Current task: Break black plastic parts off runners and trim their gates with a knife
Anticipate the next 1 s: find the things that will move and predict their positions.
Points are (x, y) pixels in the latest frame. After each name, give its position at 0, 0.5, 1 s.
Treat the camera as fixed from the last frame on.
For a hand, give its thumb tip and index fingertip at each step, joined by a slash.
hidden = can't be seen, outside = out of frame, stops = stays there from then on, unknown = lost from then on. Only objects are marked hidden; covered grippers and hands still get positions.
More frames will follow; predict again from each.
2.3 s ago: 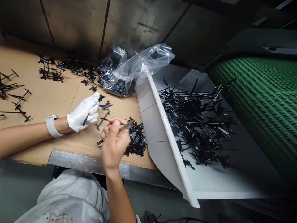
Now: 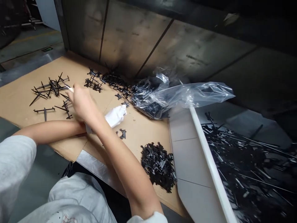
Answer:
cream-handled utility knife: (71, 90) (156, 141) (157, 158)
small black plastic part: hidden (132, 129) (140, 143)
right hand: (66, 89)/(69, 92) (151, 143)/(144, 133) (137, 146)/(142, 136)

